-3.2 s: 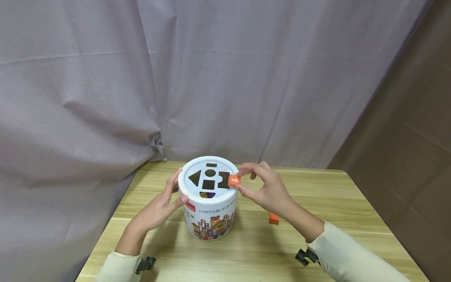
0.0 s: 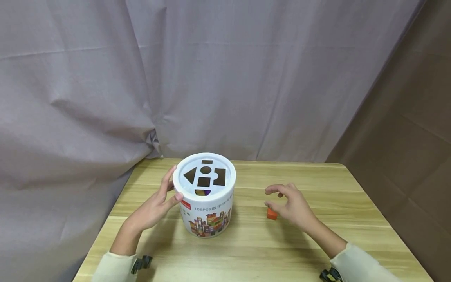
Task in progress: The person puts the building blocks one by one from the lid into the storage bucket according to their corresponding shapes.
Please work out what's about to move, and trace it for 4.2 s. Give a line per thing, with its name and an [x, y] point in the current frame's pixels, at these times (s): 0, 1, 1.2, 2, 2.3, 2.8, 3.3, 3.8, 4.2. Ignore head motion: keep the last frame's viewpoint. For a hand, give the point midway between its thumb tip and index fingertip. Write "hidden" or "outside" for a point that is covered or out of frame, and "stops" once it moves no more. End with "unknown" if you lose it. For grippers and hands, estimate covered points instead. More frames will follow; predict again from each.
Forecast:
plain orange cube block: [272, 213] [272, 213] [273, 213] [277, 199] [271, 194] [263, 187] [256, 183] [243, 178] [230, 178]
right hand: [272, 197] [281, 214] [281, 214] [287, 198] [284, 193] [276, 186] [268, 181] [256, 177] [243, 177]

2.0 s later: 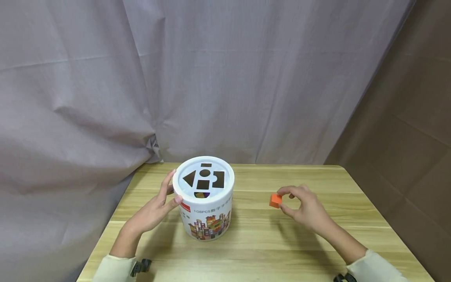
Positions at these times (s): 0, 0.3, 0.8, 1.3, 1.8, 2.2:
plain orange cube block: [276, 201] [270, 195] [262, 189] [254, 184] [242, 180] [229, 180]
right hand: [286, 200] [282, 194] [275, 187] [266, 182] [254, 179] [241, 178]

